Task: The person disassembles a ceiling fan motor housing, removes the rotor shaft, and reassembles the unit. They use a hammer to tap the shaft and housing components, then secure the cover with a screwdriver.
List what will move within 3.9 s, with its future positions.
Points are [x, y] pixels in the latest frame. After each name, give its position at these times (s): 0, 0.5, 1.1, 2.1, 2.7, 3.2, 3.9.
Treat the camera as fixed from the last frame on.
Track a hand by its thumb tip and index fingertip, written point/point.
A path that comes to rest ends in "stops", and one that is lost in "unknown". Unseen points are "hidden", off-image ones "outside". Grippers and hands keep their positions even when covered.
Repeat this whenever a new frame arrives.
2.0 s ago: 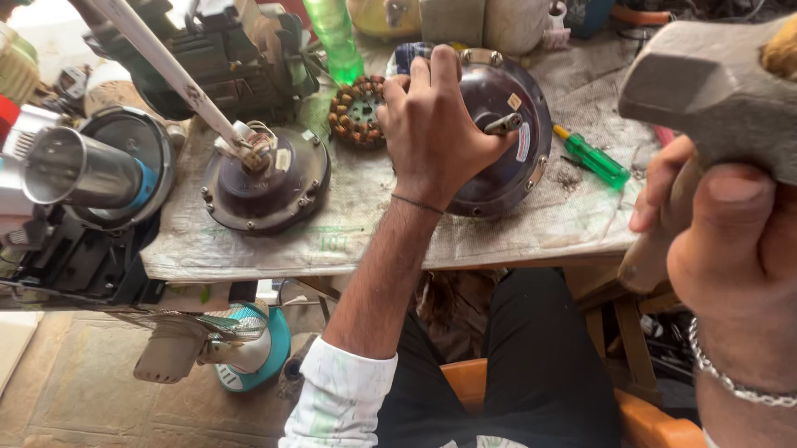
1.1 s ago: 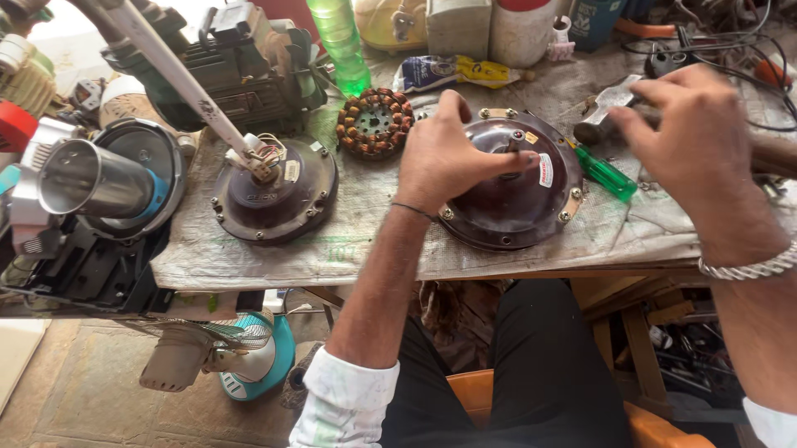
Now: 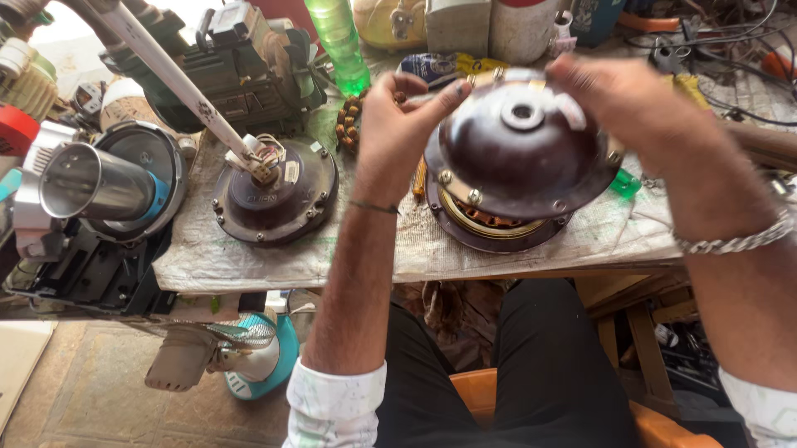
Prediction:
maroon domed motor cover: [523, 143] [466, 13] [399, 85] [372, 114] stops
copper-wound stator with shaft: [501, 219] [501, 219] [501, 219] [498, 180] [517, 187] [506, 188] [502, 186]
maroon motor housing with brass-coloured ring: [501, 231] [501, 231] [501, 231] [502, 187] [520, 195] [509, 194] [506, 193]
left hand: [465, 85]/[429, 83] outside [398, 138]/[396, 121] [504, 242]/[467, 120] [500, 247]/[480, 136] [500, 248]/[470, 129] [498, 246]/[466, 129]
right hand: [558, 68]/[561, 88] [575, 36]/[590, 9] [510, 101]/[502, 92] [562, 156]/[575, 148] [580, 157]/[581, 153] [563, 151]/[561, 132] [520, 158]/[505, 142]

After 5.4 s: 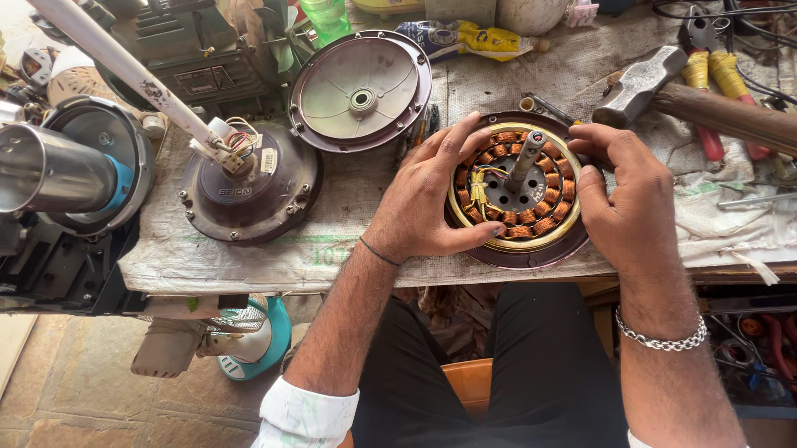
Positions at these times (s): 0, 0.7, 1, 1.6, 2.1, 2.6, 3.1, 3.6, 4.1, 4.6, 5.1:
left hand: [497, 228]/[473, 111] [504, 221]/[472, 139] [497, 230]/[481, 158] [499, 230]/[478, 162] [499, 231]/[479, 162] [505, 235]/[472, 178] [503, 239]/[480, 161] [502, 238]/[480, 166] [409, 138]/[395, 141] [406, 159]/[392, 166] [405, 162]/[392, 171]
right hand: [588, 166]/[576, 131] [591, 165]/[577, 132] [575, 170]/[566, 146] [570, 172]/[562, 151] [569, 171]/[561, 150] [566, 165]/[565, 145] [562, 169]/[561, 150] stops

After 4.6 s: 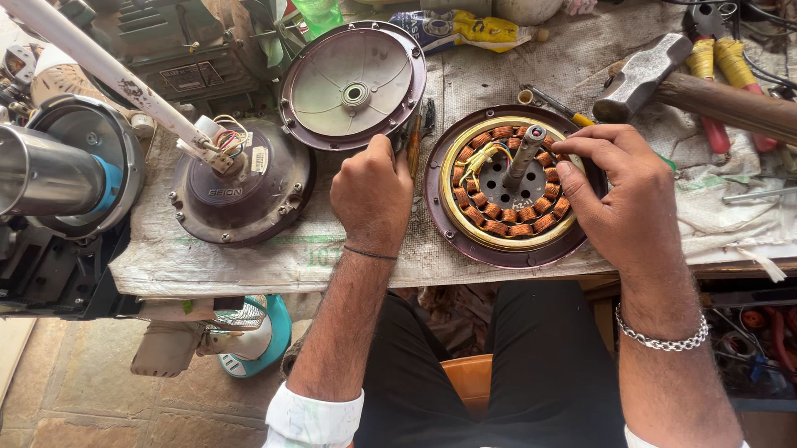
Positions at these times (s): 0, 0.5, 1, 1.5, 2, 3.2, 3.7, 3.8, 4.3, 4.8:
hollow steel shaft: [398, 137] [404, 137] [393, 136] [394, 165] [396, 166] [389, 177] [390, 176] [389, 174] [398, 180] [401, 183]
left hand: [403, 155]/[388, 162] [402, 158]/[388, 167] [387, 144]/[366, 118] [427, 220]/[404, 166] [420, 196]/[411, 159] [416, 207]/[407, 172] [418, 207]/[406, 171] [415, 205]/[405, 170] [420, 212]/[408, 174] [421, 215]/[413, 178]
right hand: [562, 165]/[561, 146] [561, 168]/[560, 147] [560, 165]/[560, 147] [561, 165]/[561, 145] [559, 166]/[560, 148] [559, 157]/[556, 147] [559, 157]/[557, 147] [559, 158]/[558, 148] [563, 155]/[561, 146] [540, 178]/[551, 151]

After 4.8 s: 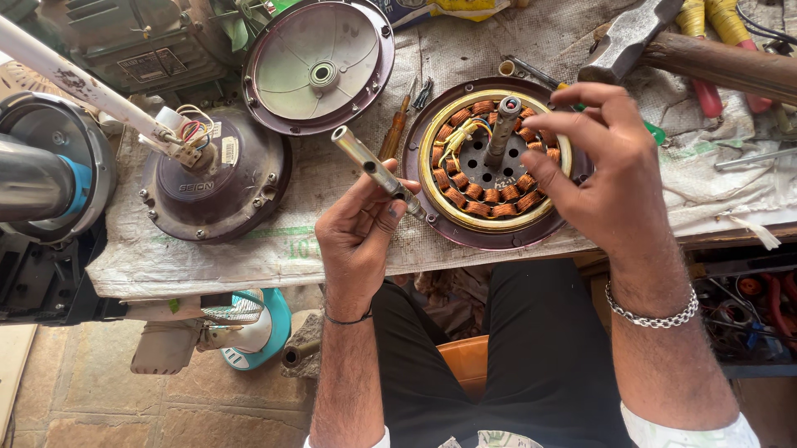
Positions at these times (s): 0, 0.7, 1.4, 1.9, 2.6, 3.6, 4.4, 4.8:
hammer with wooden handle: [697, 56] [697, 56] [697, 56] [697, 56] [697, 56] [697, 56] [697, 56] [731, 76]
hollow steel shaft: [379, 172] [382, 172] [380, 169] [380, 169] [380, 168] [377, 164] [379, 194] [379, 194]
left hand: [403, 204]/[391, 166] [402, 205]/[392, 163] [395, 202]/[387, 157] [397, 201]/[387, 157] [396, 201]/[386, 157] [381, 189]/[362, 161] [501, 164]/[488, 102] [516, 146]/[507, 114]
right hand: [524, 158]/[535, 128] [506, 182]/[509, 150] [504, 183]/[511, 148] [511, 181]/[509, 152] [509, 186]/[509, 154] [509, 187]/[512, 155] [637, 107]/[648, 73] [653, 96]/[705, 29]

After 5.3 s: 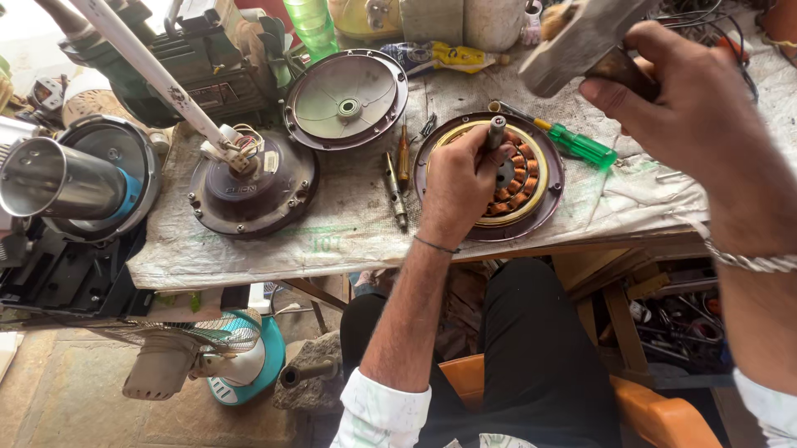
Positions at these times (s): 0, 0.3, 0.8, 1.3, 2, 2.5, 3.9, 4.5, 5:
hammer with wooden handle: [629, 72] [582, 80] [590, 39] outside [676, 64] [648, 86] stops
left hand: [510, 145]/[505, 138] [509, 139]/[498, 143] [509, 137]/[506, 130] [509, 140]/[499, 139] [503, 155]/[497, 121] [544, 219]/[449, 108] [540, 209]/[436, 114] [538, 206]/[430, 113] [530, 218]/[448, 110]
right hand: [590, 91]/[611, 63] [557, 119]/[574, 68] [570, 89]/[575, 46] [605, 18]/[615, 8] [605, 73]/[612, 33] [526, 146]/[499, 112] [497, 143]/[482, 126] [492, 141]/[503, 128] [496, 149]/[482, 136]

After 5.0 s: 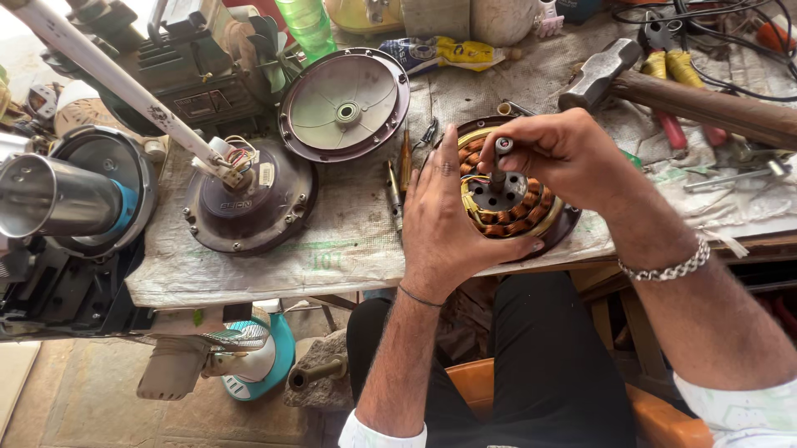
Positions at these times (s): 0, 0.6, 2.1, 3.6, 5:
green-handled screwdriver: [630, 159] [630, 159] [630, 159] [630, 159] [647, 143]
left hand: [539, 241]/[447, 125] [541, 237]/[441, 127] [542, 243]/[440, 135] [554, 260]/[461, 134] [541, 272]/[477, 165]
right hand: [501, 165]/[486, 151] [496, 158]/[479, 145] [491, 78]/[510, 159] [552, 145]/[566, 108] [656, 152]/[666, 130]

